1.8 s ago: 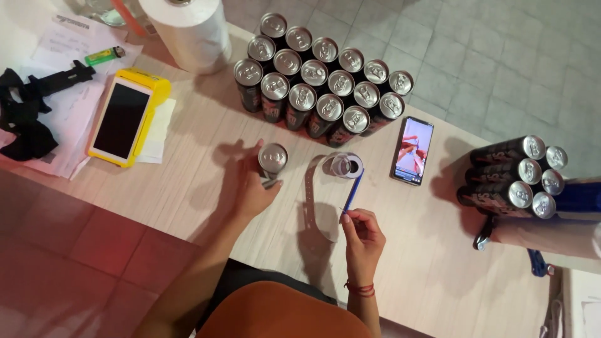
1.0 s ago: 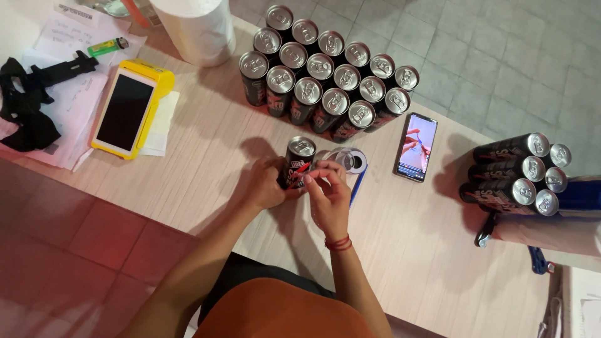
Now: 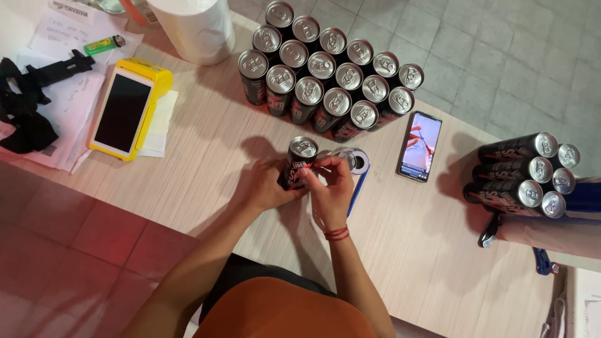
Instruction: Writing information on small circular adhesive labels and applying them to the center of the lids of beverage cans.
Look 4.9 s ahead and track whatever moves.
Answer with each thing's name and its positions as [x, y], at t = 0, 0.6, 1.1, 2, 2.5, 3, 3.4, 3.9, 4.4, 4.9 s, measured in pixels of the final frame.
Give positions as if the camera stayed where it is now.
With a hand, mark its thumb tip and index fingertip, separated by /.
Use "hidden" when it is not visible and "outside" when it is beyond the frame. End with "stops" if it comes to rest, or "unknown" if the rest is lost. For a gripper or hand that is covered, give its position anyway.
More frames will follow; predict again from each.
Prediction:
black beverage can: [300, 162] [299, 163] [310, 174] [493, 159] [492, 138] [498, 140] stops
blue pen: [358, 190] [358, 190] [358, 190] [358, 190] [358, 190] [358, 190] [357, 191] [366, 206] [338, 256] [345, 272]
right hand: [302, 167]/[321, 163] [297, 173]/[315, 166] [286, 186]/[322, 157] [483, 164]/[519, 157] [491, 139]/[523, 139] [491, 139]/[538, 136] [344, 201]/[361, 208] [364, 217]/[364, 213] [337, 228]/[340, 240] [352, 248]/[347, 253]

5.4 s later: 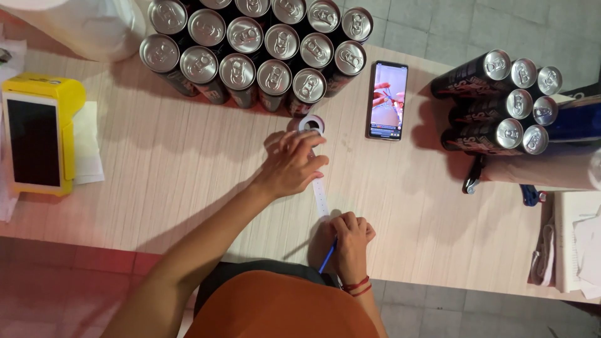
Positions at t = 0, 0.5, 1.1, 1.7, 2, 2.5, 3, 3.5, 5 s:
blue pen: [329, 254] [335, 266] [342, 213] stops
left hand: [320, 175]/[318, 162] [322, 169]/[308, 121] [321, 172]/[311, 117] stops
right hand: [339, 229]/[330, 232] [329, 236]/[338, 245] [325, 194]/[330, 193] [315, 187]/[320, 190] [317, 187]/[320, 190] stops

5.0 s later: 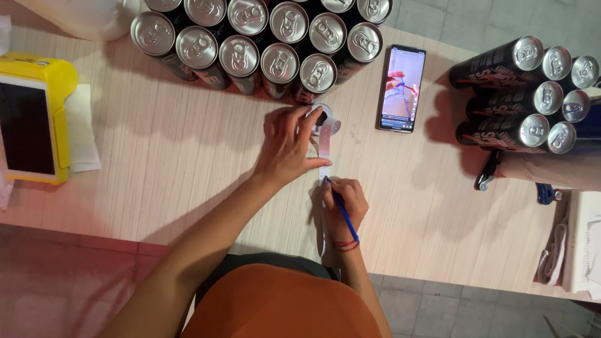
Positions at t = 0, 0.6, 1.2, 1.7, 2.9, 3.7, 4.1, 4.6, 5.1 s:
black beverage can: [315, 80] [315, 80] [315, 80] [315, 80] [315, 80] [321, 89] [320, 142] stops
blue pen: [343, 210] [343, 210] [347, 173] [388, 254] stops
left hand: [328, 163]/[322, 108] [328, 163]/[322, 108] [329, 162]/[318, 109] [326, 154]/[309, 110] [316, 155]/[309, 166] [300, 159]/[286, 136] [330, 192]/[317, 124] [340, 203]/[326, 143] [330, 200]/[314, 138]
right hand: [325, 181]/[328, 187] [328, 182]/[330, 189] [346, 186]/[357, 176] [322, 179]/[336, 166] [325, 179]/[327, 180] [306, 106]/[379, 62] [314, 165]/[410, 104] [349, 176]/[348, 181] [340, 167]/[343, 170]

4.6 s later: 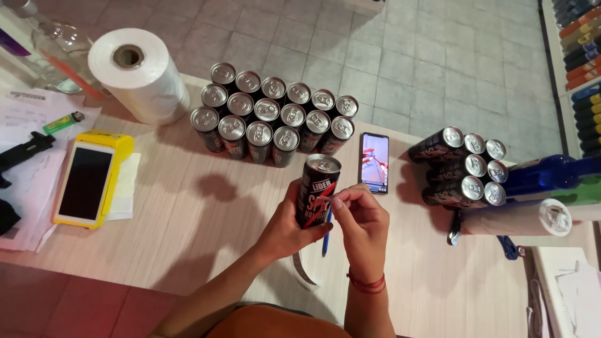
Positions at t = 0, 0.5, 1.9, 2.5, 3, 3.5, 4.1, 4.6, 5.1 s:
black beverage can: [316, 191] [317, 192] [343, 228] [436, 173] [435, 163] stops
left hand: [331, 225]/[319, 184] [324, 229]/[311, 182] [338, 263]/[341, 214] [324, 255]/[332, 237] [283, 242]/[293, 231] [294, 235]/[298, 225] [297, 230]/[296, 230] [297, 226]/[294, 226] [303, 227]/[303, 222]
right hand: [336, 199]/[335, 202] [329, 194]/[332, 197] [338, 228]/[361, 199] [431, 174]/[450, 163] [432, 163]/[455, 154] [361, 205]/[369, 196] [308, 243]/[306, 249] [309, 254]/[312, 264] [309, 246]/[322, 257]

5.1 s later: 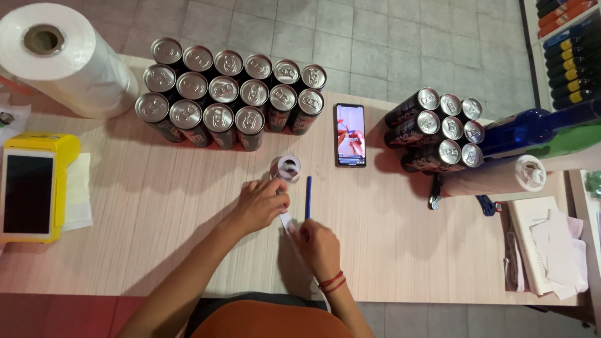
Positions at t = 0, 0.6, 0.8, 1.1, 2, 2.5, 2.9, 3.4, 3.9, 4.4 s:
blue pen: [308, 200] [309, 194] [322, 197] [327, 215] [289, 187] [291, 190] [293, 195] [295, 198] [296, 202] [298, 206]
left hand: [283, 210]/[283, 206] [288, 209]/[282, 198] [288, 202]/[281, 199] [286, 198]/[281, 193] [281, 207]/[280, 192] stops
right hand: [291, 229]/[305, 238] [315, 211]/[318, 213] [327, 211]/[329, 208] [312, 212]/[321, 217] [288, 206]/[292, 212] stops

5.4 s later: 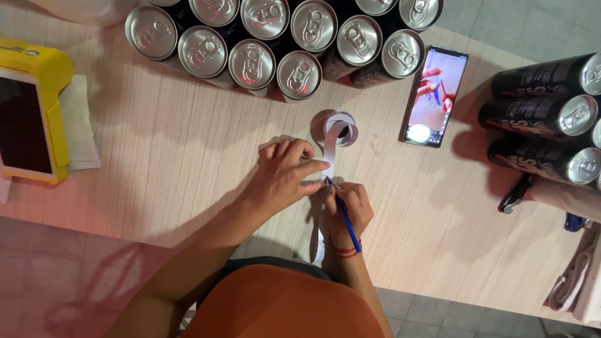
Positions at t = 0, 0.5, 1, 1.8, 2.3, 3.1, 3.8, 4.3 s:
black beverage can: [298, 78] [298, 78] [298, 78] [298, 78] [298, 78] [298, 78] [299, 82] [305, 117]
blue pen: [345, 216] [347, 217] [355, 177] [349, 161] stops
roll of white labels: [341, 130] [341, 130] [342, 130] [340, 140] [337, 144] [332, 134] [334, 147] [334, 147]
left hand: [320, 183]/[320, 167] [320, 183]/[320, 167] [318, 186]/[330, 167] [332, 185]/[334, 162] [329, 184]/[330, 172] [315, 161]/[312, 145] [301, 106]/[292, 80] [321, 143]/[292, 95]
right hand: [332, 186]/[334, 193] [334, 187]/[336, 195] [347, 191]/[364, 181] [331, 197]/[338, 187] [332, 200]/[335, 195] [336, 202]/[337, 205] [329, 211]/[330, 208] [326, 213]/[325, 211]

